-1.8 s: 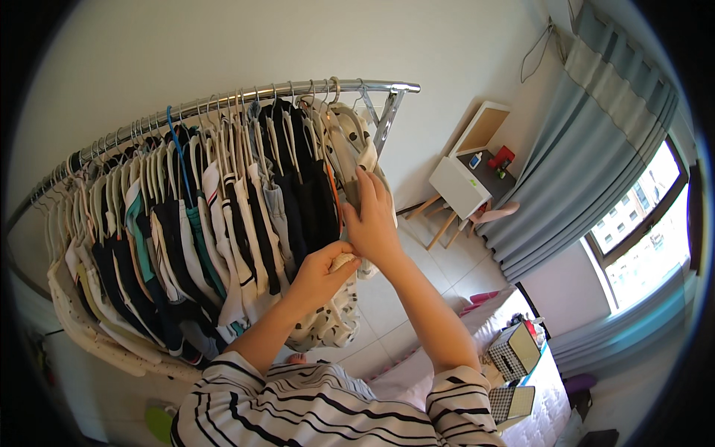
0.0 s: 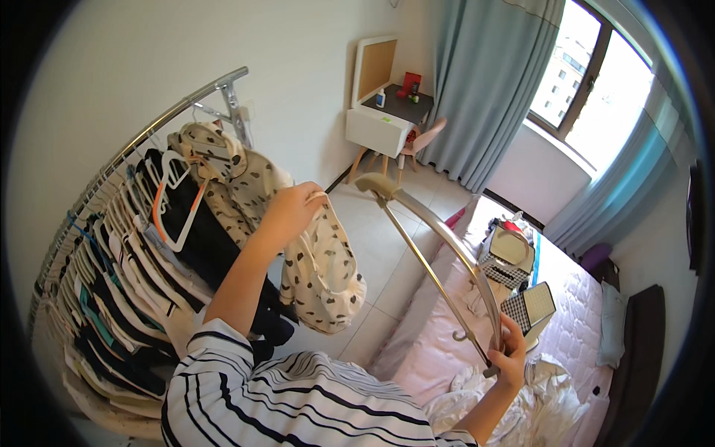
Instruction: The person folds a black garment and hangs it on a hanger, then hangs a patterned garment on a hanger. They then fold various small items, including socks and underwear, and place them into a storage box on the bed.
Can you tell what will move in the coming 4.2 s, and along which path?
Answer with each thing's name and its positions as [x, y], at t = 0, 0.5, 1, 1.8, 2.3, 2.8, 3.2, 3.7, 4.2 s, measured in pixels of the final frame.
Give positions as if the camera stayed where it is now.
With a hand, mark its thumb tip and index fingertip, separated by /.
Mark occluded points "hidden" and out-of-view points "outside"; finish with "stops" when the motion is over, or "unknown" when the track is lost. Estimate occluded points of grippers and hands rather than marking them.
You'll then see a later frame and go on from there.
gold metal hanger: [445, 240] [426, 280] [451, 290] [459, 268] [386, 251] [403, 269] [417, 273] [429, 270] [354, 231]
cream heart-patterned shorts: [322, 268] [342, 252] [400, 278] [377, 278] [384, 295] [376, 294] [376, 305] [392, 300] [343, 283]
left hand: [328, 203]/[325, 197] [372, 205]/[365, 203] [425, 254]/[444, 226] [385, 244]/[392, 231] [317, 221]/[330, 208] [356, 246]/[373, 235] [347, 248]/[371, 232] [299, 193]/[301, 201] [172, 247]/[145, 229]
right hand: [484, 350]/[497, 311] [470, 366]/[479, 330] [457, 338]/[465, 299] [387, 328]/[390, 314] [460, 314]/[467, 312] [449, 300]/[459, 282] [450, 315]/[462, 293] [484, 333]/[488, 307] [436, 308]/[434, 268]

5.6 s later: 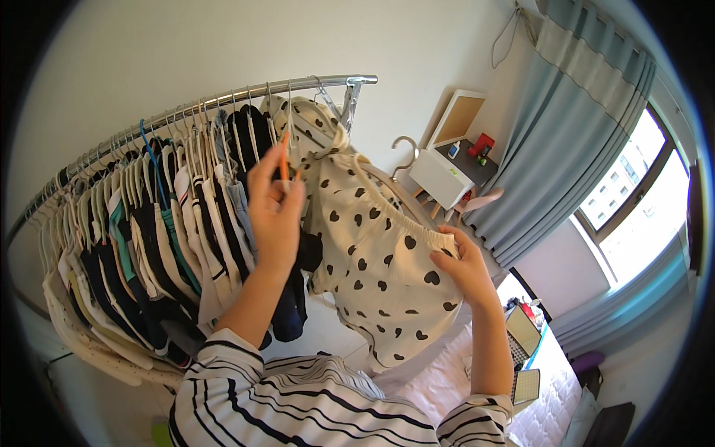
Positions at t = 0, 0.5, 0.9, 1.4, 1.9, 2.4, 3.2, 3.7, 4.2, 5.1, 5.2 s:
gold metal hanger: [391, 188] [388, 200] [363, 181] [317, 128] [298, 127] [301, 128] hidden hidden hidden hidden hidden
cream heart-patterned shorts: [378, 268] [398, 258] [377, 258] [329, 215] [322, 189] [323, 189] [294, 210] [294, 210] [294, 210] hidden hidden
white and orange hanger: [286, 162] [315, 153] [297, 177] [287, 188] [294, 176] [294, 176] hidden hidden hidden hidden hidden
left hand: [298, 182]/[280, 144] [349, 189]/[364, 161] [315, 223]/[329, 203] [302, 233]/[286, 205] [331, 236]/[307, 197] [328, 240]/[308, 202] [392, 283]/[397, 252] [470, 353]/[475, 353] [491, 359]/[491, 364] [514, 341]/[506, 351] [514, 343]/[507, 353]
right hand: [433, 255]/[438, 232] [428, 264]/[433, 237] [413, 259]/[417, 227] [331, 186]/[345, 162] [310, 169]/[324, 150] [332, 180]/[343, 159] [429, 289]/[449, 272] [478, 390]/[487, 386] [489, 380]/[492, 382] [490, 367]/[485, 373] [493, 371]/[486, 376]

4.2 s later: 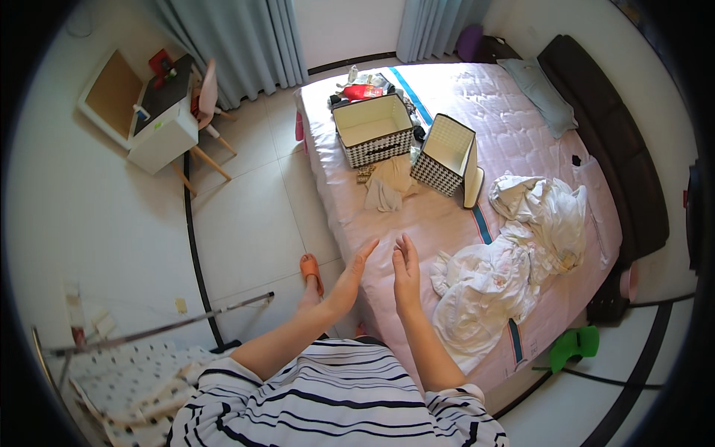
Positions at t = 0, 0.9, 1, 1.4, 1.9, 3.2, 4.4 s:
houndstooth storage box with open lid: [445, 155] [445, 155] [445, 155] [445, 155] [461, 168] [421, 237] [426, 218]
left hand: [359, 256]/[373, 238] [371, 154]/[381, 164] [375, 153]/[385, 163] [405, 155]/[411, 168] [404, 166]/[406, 180] [377, 221]/[387, 215] [332, 127]/[325, 126]
right hand: [397, 252]/[405, 235] [392, 191]/[398, 196] [400, 186]/[403, 192] [429, 161]/[424, 179] [448, 206]/[445, 206] [422, 282]/[425, 284] [360, 157]/[372, 173]

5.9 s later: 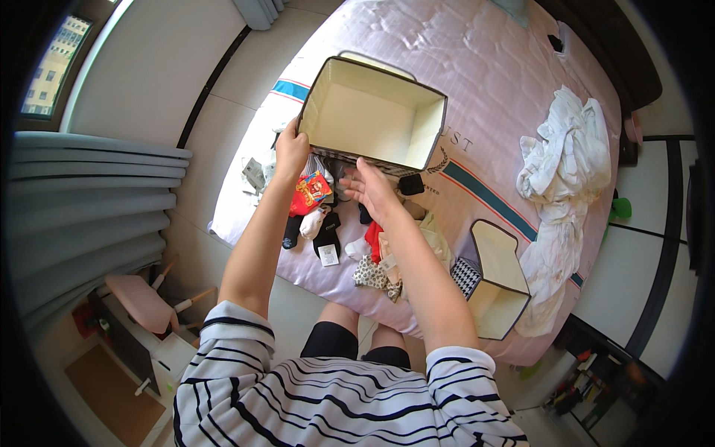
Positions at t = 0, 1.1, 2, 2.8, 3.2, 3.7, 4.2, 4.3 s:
cream underwear: hidden [426, 271] [418, 273] [414, 281] [423, 304] [463, 324] [475, 296] [466, 293]
left hand: [305, 133]/[308, 116] [380, 264]/[381, 249] [404, 286]/[399, 284] [412, 290]/[408, 283] [425, 319]/[415, 298] [463, 321]/[460, 313] [466, 310]/[467, 300] [457, 299]/[455, 295]
right hand: [360, 158]/[351, 161] [395, 284]/[399, 271] [409, 298]/[413, 296] [415, 293]/[412, 290] [429, 324]/[425, 309] [471, 338]/[474, 325] [479, 312]/[480, 306] [476, 302]/[478, 298]

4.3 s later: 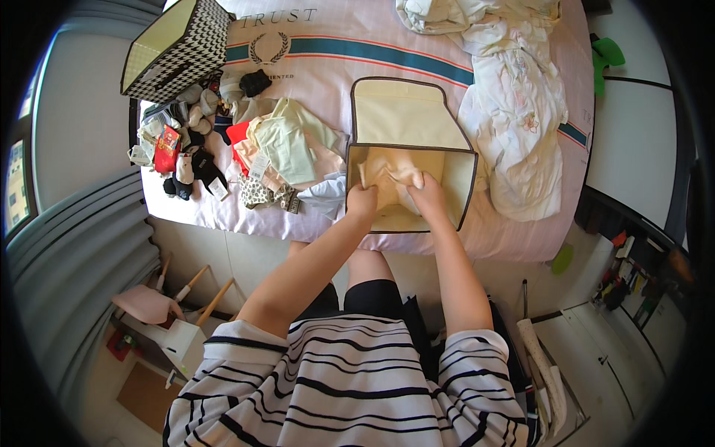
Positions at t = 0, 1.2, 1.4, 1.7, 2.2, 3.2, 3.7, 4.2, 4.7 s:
houndstooth storage box with open lid: [412, 188] [434, 198] [424, 197] [410, 197] stops
white underwear with green label: [324, 193] [324, 193] [324, 193] [324, 193] [324, 193] [307, 206] [299, 215] [289, 156] [292, 150]
left hand: [377, 187]/[377, 184] [377, 211]/[376, 175] [361, 207]/[363, 173] [355, 201]/[349, 174] [318, 218]/[313, 204] [289, 215]/[303, 205] [301, 223]/[304, 212] [287, 162]/[291, 156] [287, 165]/[274, 162]
right hand: [410, 186]/[414, 180] [475, 217]/[481, 205] [465, 219]/[470, 207] [451, 223]/[464, 207] [345, 234]/[339, 219] [323, 202]/[315, 201] [307, 212]/[308, 199] [305, 173]/[309, 162] [299, 170]/[313, 164]

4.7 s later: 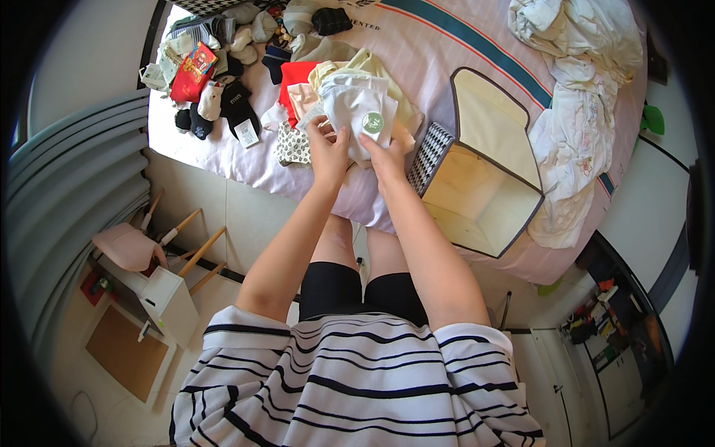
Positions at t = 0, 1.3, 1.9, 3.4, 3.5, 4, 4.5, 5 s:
white underwear with green label: [360, 112] [350, 203] [418, 224] [453, 173] [458, 170] stops
peach underwear: [398, 135] [398, 135] [398, 135] [398, 135] [398, 135] [398, 135] [378, 124] [383, 137]
left hand: [345, 127]/[328, 118] [342, 193]/[343, 182] [374, 226]/[377, 189] [448, 186]/[437, 158] [452, 195]/[449, 170] [371, 174]/[380, 153] [361, 133]/[344, 109] [379, 153]/[363, 153]
right hand: [360, 137]/[372, 133] [365, 231]/[365, 202] [441, 243]/[441, 217] [453, 185]/[461, 165] [455, 187]/[460, 168] [376, 167]/[375, 137] [370, 167]/[394, 147] [370, 173]/[384, 149]

